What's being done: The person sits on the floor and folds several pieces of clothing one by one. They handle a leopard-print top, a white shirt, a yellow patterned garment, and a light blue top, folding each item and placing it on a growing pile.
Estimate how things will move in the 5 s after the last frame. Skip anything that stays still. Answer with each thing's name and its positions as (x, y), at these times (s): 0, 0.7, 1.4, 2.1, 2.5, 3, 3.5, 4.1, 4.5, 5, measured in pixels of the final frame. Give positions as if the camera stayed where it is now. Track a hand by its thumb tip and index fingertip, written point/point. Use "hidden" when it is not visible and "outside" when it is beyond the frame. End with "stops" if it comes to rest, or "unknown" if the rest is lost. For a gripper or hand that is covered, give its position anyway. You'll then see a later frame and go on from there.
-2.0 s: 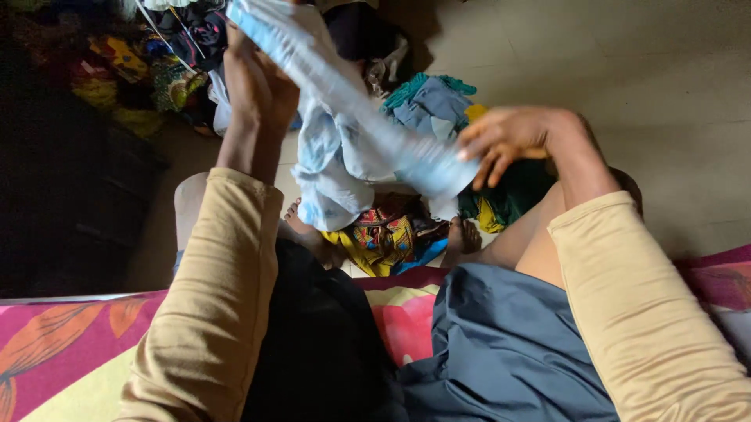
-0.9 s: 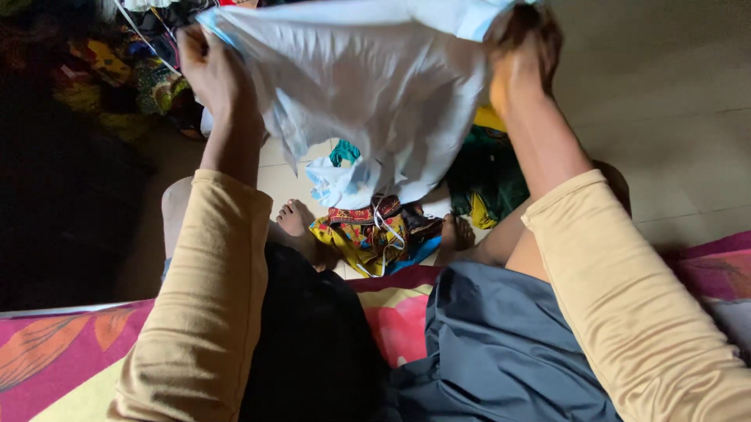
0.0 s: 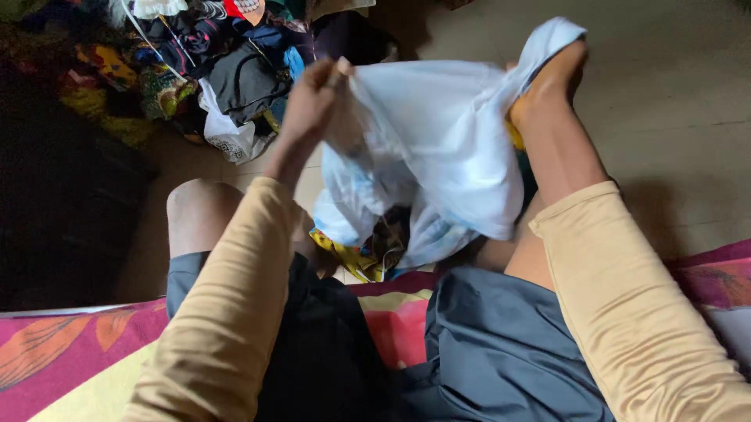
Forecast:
white and light blue top: (428, 147) (351, 137) (394, 155) (376, 154) (371, 161) (378, 153) (372, 162) (389, 136) (369, 118) (377, 122)
left hand: (346, 64)/(355, 71) (330, 45)/(326, 41) (358, 81)/(360, 86) (353, 56)/(337, 51) (377, 62)/(364, 90) (357, 51)/(340, 69) (352, 49)/(369, 78) (369, 107)/(365, 103) (338, 37)/(341, 41) (324, 40)/(338, 26)
right hand: (461, 63)/(446, 47) (399, 100)/(395, 93) (400, 105)/(411, 67) (406, 87)/(411, 70) (398, 124)/(406, 80) (422, 68)/(415, 63) (373, 91)/(368, 90) (417, 75)/(410, 54) (415, 93)/(409, 76) (436, 60)/(449, 64)

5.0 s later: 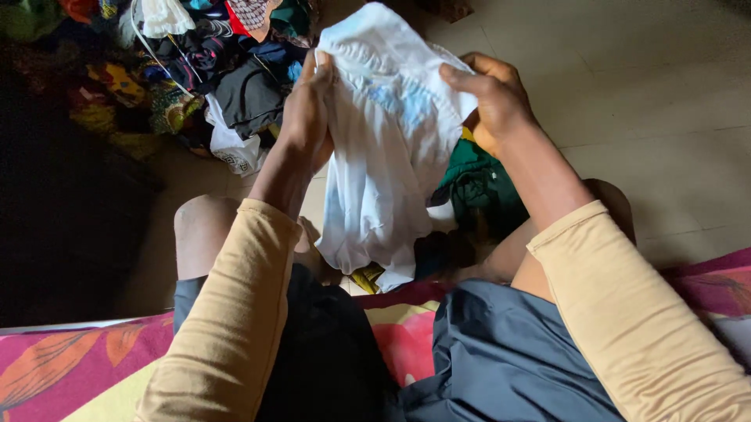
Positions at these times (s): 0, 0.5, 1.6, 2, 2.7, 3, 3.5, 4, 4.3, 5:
white and light blue top: (381, 135) (401, 154) (396, 147) (386, 140) (380, 164) (392, 158) (400, 140) (388, 161) (384, 160) (379, 135)
left hand: (329, 57)/(342, 43) (381, 83)/(417, 80) (366, 74)/(381, 84) (346, 70)/(364, 72) (338, 76)/(346, 96) (381, 113)/(361, 24) (357, 84)/(337, 65) (396, 83)/(406, 88) (378, 77)/(381, 59) (374, 77)/(377, 75)
right hand: (439, 74)/(452, 78) (447, 50)/(431, 56) (446, 80)/(443, 77) (440, 69)/(446, 64) (412, 104)/(409, 74) (442, 100)/(428, 59) (428, 90)/(421, 33) (392, 125)/(367, 60) (377, 125)/(362, 54) (387, 74)/(401, 73)

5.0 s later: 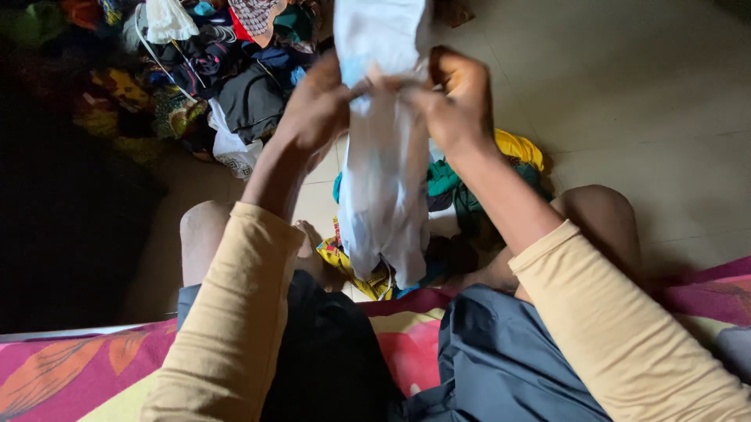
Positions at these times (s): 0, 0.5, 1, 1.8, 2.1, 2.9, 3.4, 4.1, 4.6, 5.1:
white and light blue top: (383, 141) (391, 150) (402, 157) (405, 157) (388, 150) (396, 170) (390, 139) (434, 130) (393, 155) (397, 154)
left hand: (378, 83)/(380, 82) (380, 70)/(372, 83) (383, 80)/(360, 75) (399, 102)/(400, 98) (376, 74)/(360, 110) (381, 126)/(382, 89) (380, 74)/(355, 99) (411, 111)/(395, 58) (405, 99)/(398, 73) (392, 82)/(399, 69)
right hand: (390, 80)/(404, 80) (413, 92)/(430, 29) (419, 85)/(438, 85) (431, 64)/(441, 74) (404, 88)/(431, 20) (421, 119)/(412, 93) (409, 91)/(421, 42) (441, 52)/(471, 38) (430, 55)/(436, 43) (424, 53)/(426, 59)

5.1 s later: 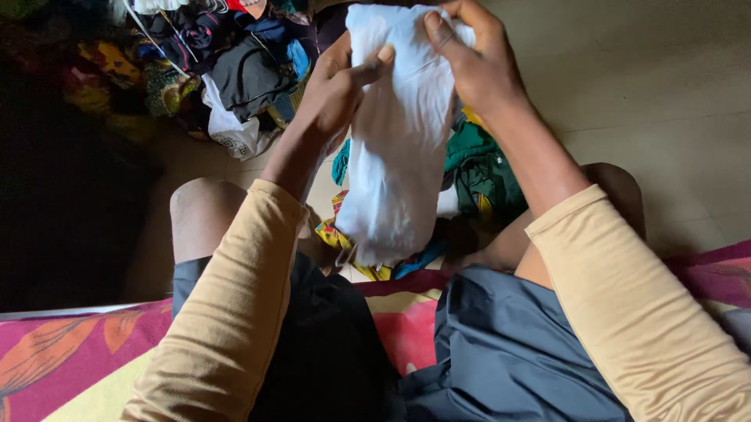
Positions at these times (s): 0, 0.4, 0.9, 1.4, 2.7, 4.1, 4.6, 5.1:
white and light blue top: (397, 129) (385, 121) (384, 140) (381, 124) (384, 143) (357, 70) (356, 81) (335, 105)
left hand: (392, 49)/(400, 36) (377, 37)/(365, 57) (393, 98)/(387, 19) (386, 83)/(346, 88) (369, 59)/(353, 66) (323, 37)/(358, 28) (357, 38)/(371, 41) (352, 70)/(354, 71)
right hand: (427, 17)/(428, 25) (410, 43)/outside (444, 60)/(425, 19) (398, 102)/(406, 49) (410, 84)/(414, 50) (387, 82)/(357, 106) (422, 107)/(398, 120) (407, 85)/(420, 107)

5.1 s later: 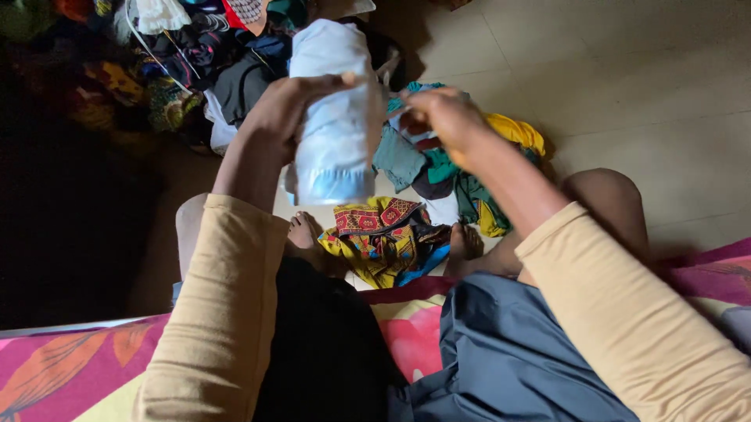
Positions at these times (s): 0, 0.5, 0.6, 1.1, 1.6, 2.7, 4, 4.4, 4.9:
white and light blue top: (334, 117) (335, 112) (333, 108) (324, 55) (348, 56) (498, 85) outside outside outside
left hand: (351, 84)/(352, 85) (356, 79)/(316, 53) (347, 81)/(309, 52) (322, 51)/(275, 35) (320, 41)/(335, 31) (525, 41)/(476, 40) outside outside (378, 128)/(373, 134)
right hand: (404, 97)/(417, 117) (438, 65)/(446, 93) (428, 69)/(431, 96) (357, 114)/(362, 130) (367, 123)/(355, 149) (476, 101)/(479, 100) outside outside (395, 110)/(404, 117)

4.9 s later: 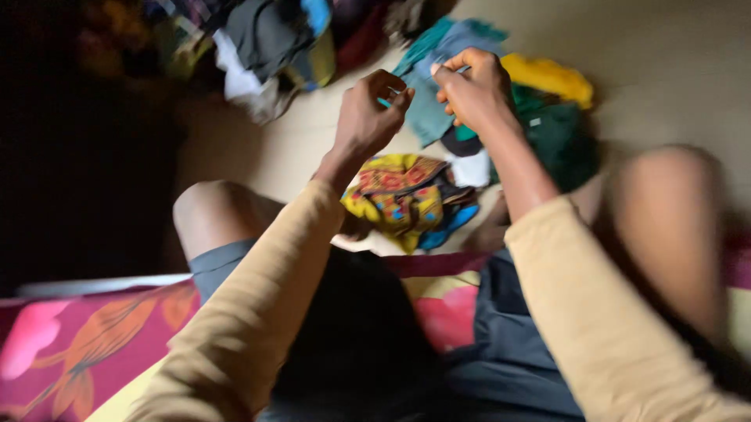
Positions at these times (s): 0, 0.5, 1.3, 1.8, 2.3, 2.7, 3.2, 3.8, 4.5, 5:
yellow patterned garment with blue part: (405, 202) (392, 195) (403, 104) (431, 60) (482, 144) (412, 125) (377, 91) (408, 162) (378, 126) (390, 141)
left hand: (413, 90)/(405, 96) (391, 154)/(382, 150) (375, 133)/(369, 121) (407, 120)/(411, 121) (468, 132)/(457, 104) (245, 26)/(236, 21) (253, 21)/(269, 25) (438, 104)/(408, 109) (309, 4)/outside (270, 9)/(307, 34)
right hand: (433, 69)/(442, 77) (401, 167)/(404, 152) (412, 50)/(422, 44) outside unknown

